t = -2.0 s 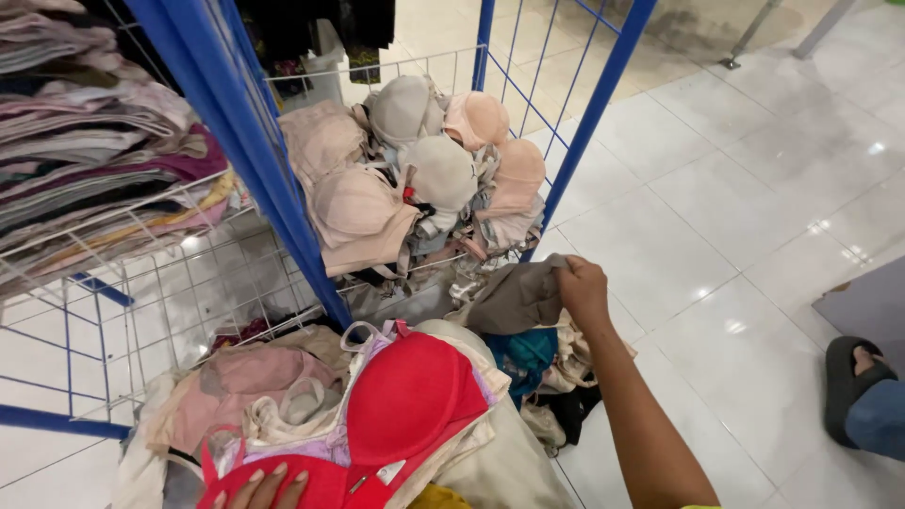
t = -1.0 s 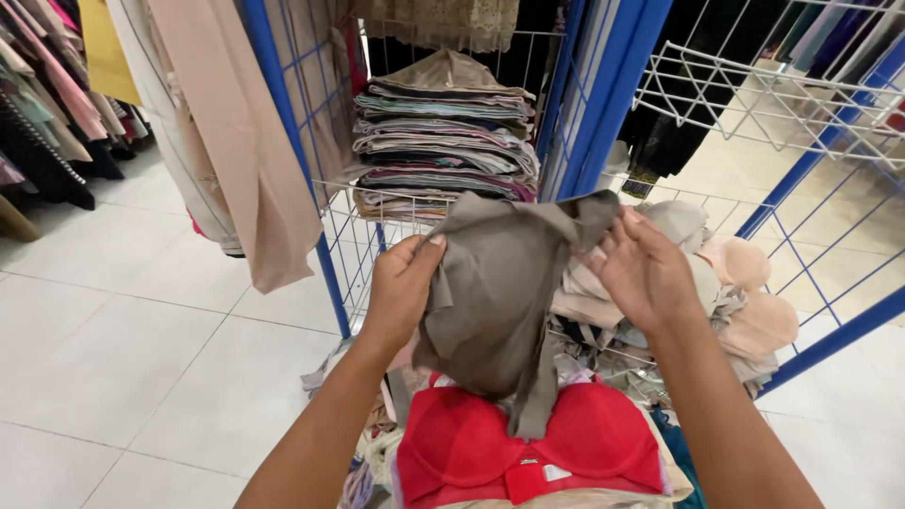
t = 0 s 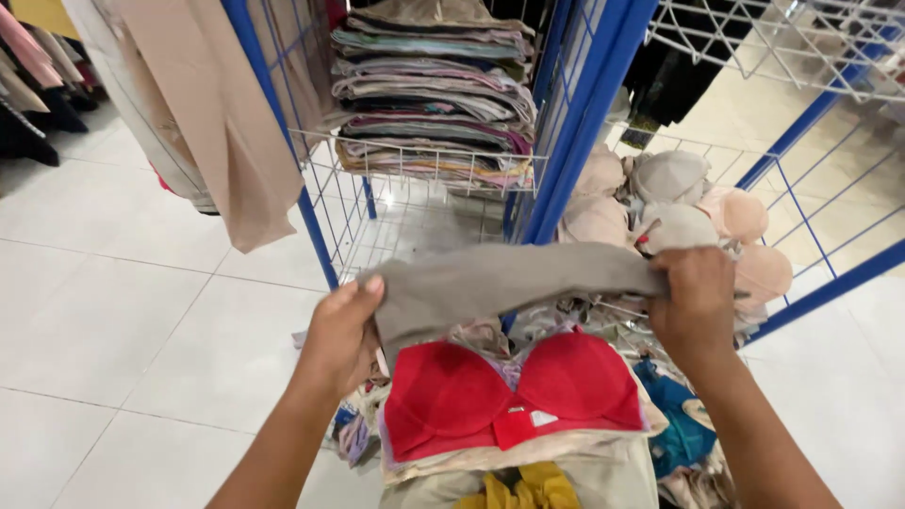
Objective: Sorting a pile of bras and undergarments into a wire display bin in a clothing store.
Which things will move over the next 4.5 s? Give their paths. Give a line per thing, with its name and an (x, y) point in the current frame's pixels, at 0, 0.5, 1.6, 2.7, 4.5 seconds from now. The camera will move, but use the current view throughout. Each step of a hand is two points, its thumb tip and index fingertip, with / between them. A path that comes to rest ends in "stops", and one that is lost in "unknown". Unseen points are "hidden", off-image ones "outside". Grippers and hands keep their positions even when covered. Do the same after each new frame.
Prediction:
gray seamless bra: (502, 280) (517, 398) (486, 389) (511, 410) (517, 404)
beige mesh sports bra: hidden hidden (711, 410) (711, 410) outside
left hand: (378, 281)/(400, 275) (406, 438)/(372, 408) (383, 381)/(391, 357) (367, 472)/(376, 458) unknown
right hand: (661, 291)/(658, 265) (676, 432)/(659, 405) (594, 396)/(581, 355) (688, 449)/(660, 406) outside

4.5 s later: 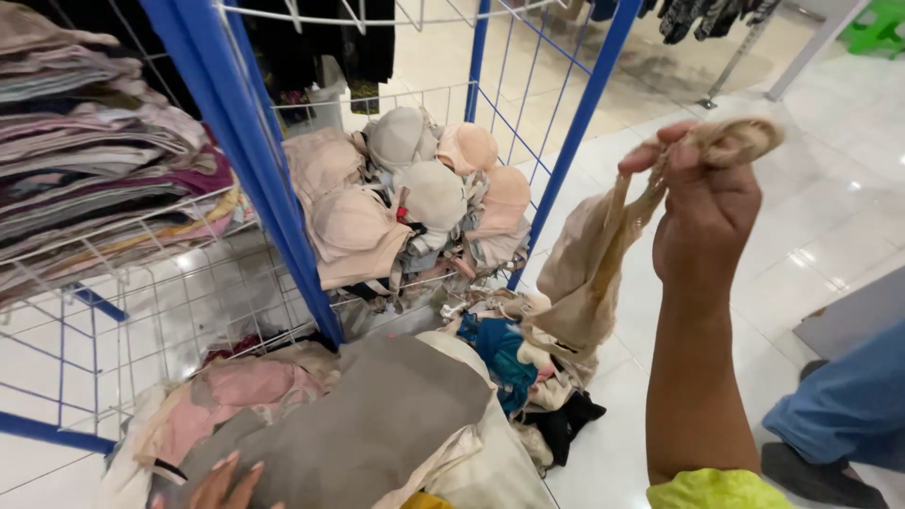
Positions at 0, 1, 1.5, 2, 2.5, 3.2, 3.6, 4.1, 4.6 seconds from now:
beige mesh sports bra: (591, 269) (217, 447) (228, 384) (217, 463) (220, 411) (311, 468) (316, 461) (334, 496) (360, 491)
right hand: (684, 147)/(669, 143) (328, 388)/(330, 365) (343, 297)/(330, 281) (220, 362)/(196, 355) (366, 352)/(339, 323) (469, 392)/(421, 374) (457, 370)/(413, 341) (483, 422)/(452, 382) (441, 405)/(447, 393)

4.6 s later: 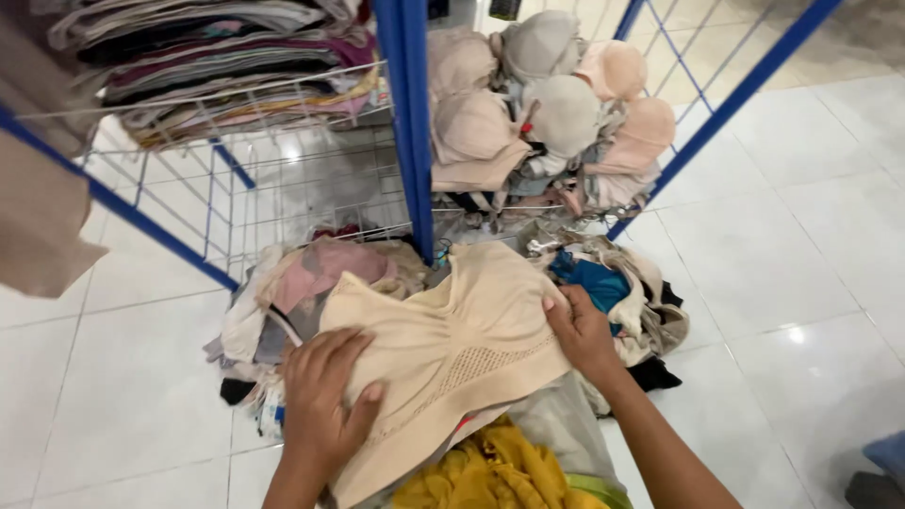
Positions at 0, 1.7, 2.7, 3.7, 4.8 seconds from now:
beige mesh sports bra: (452, 353) (397, 304) stops
cream padded bra: hidden (657, 247) (474, 165) (459, 360) (458, 336)
light gray patterned bra: hidden hidden (601, 355) (601, 355) (607, 314)
left hand: (378, 381)/(364, 337) (348, 345)/(354, 334) (278, 263)/(276, 217) (342, 469)/(332, 440) unknown
right hand: (545, 303)/(550, 294) (749, 193)/(732, 202) (627, 58)/(617, 57) (620, 357)/(595, 348) (605, 322)/(623, 330)

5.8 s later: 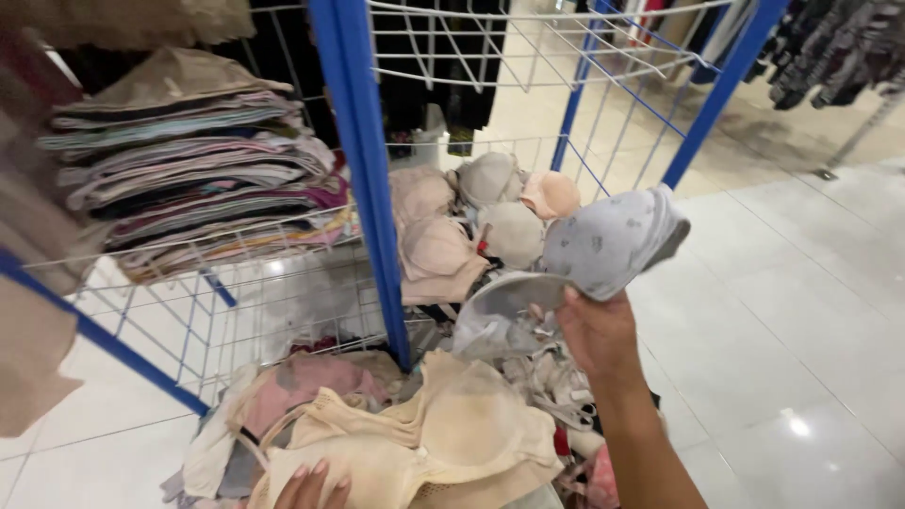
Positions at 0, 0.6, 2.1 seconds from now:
light gray patterned bra: (566, 269) (323, 370) (386, 481)
left hand: (337, 498)/(337, 476) (245, 418)/(239, 370) outside
right hand: (571, 292)/(580, 255) (453, 338)/(418, 306) (505, 407)/(523, 419)

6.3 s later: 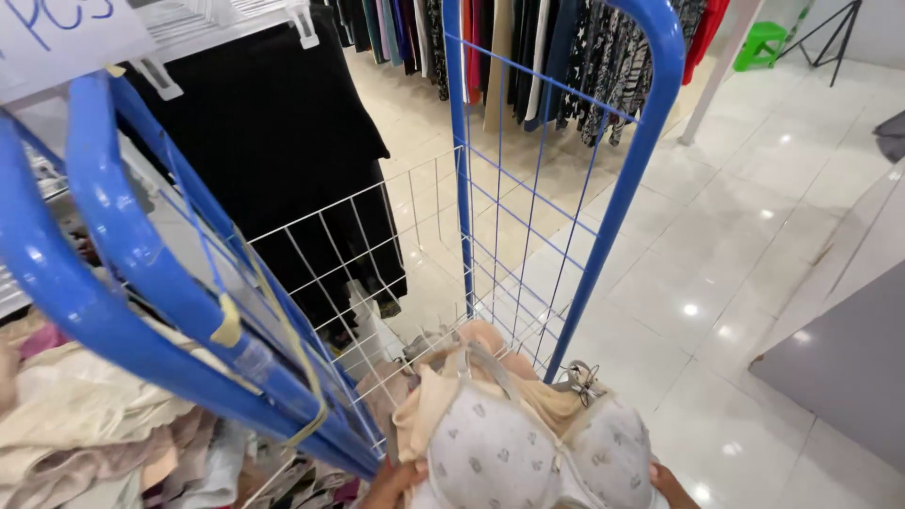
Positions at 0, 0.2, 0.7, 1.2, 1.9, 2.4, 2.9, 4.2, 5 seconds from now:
beige mesh sports bra: (421, 413) (492, 408) (498, 335) (504, 340) (497, 344) (504, 354) (510, 338) (483, 314) (477, 284)
light gray patterned bra: (544, 452) (524, 351) (485, 288) (512, 294) (497, 297) (498, 294) (509, 276) (499, 279) (504, 264)
right hand: (653, 458)/(624, 446) (615, 391)/(590, 385) (566, 311)/(545, 314) unknown

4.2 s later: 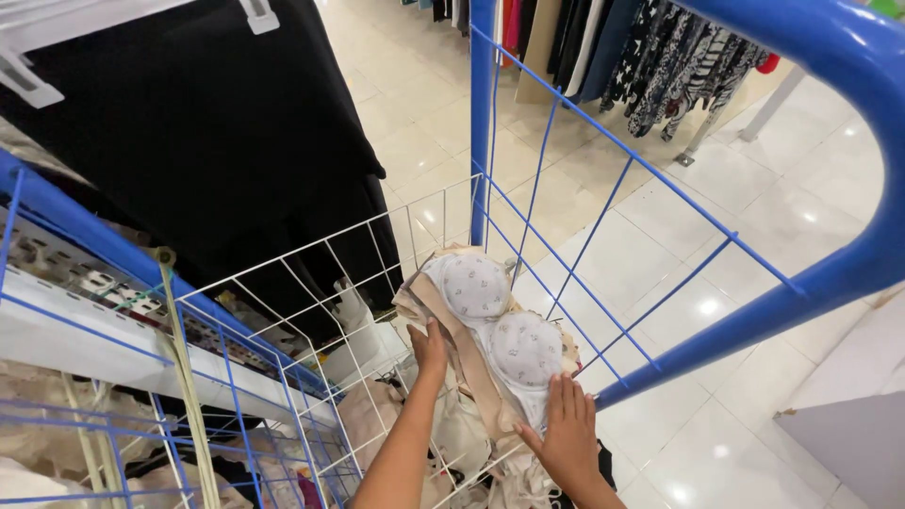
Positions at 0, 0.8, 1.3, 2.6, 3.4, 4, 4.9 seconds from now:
beige mesh sports bra: (470, 361) (468, 330) (461, 311) hidden hidden hidden hidden
light gray patterned bra: (498, 321) (506, 311) (487, 273) hidden hidden hidden hidden
left hand: (433, 317)/(409, 322) (494, 375)/(457, 354) outside outside outside outside outside
right hand: (516, 426)/(557, 377) (530, 462)/(570, 421) outside outside outside outside outside

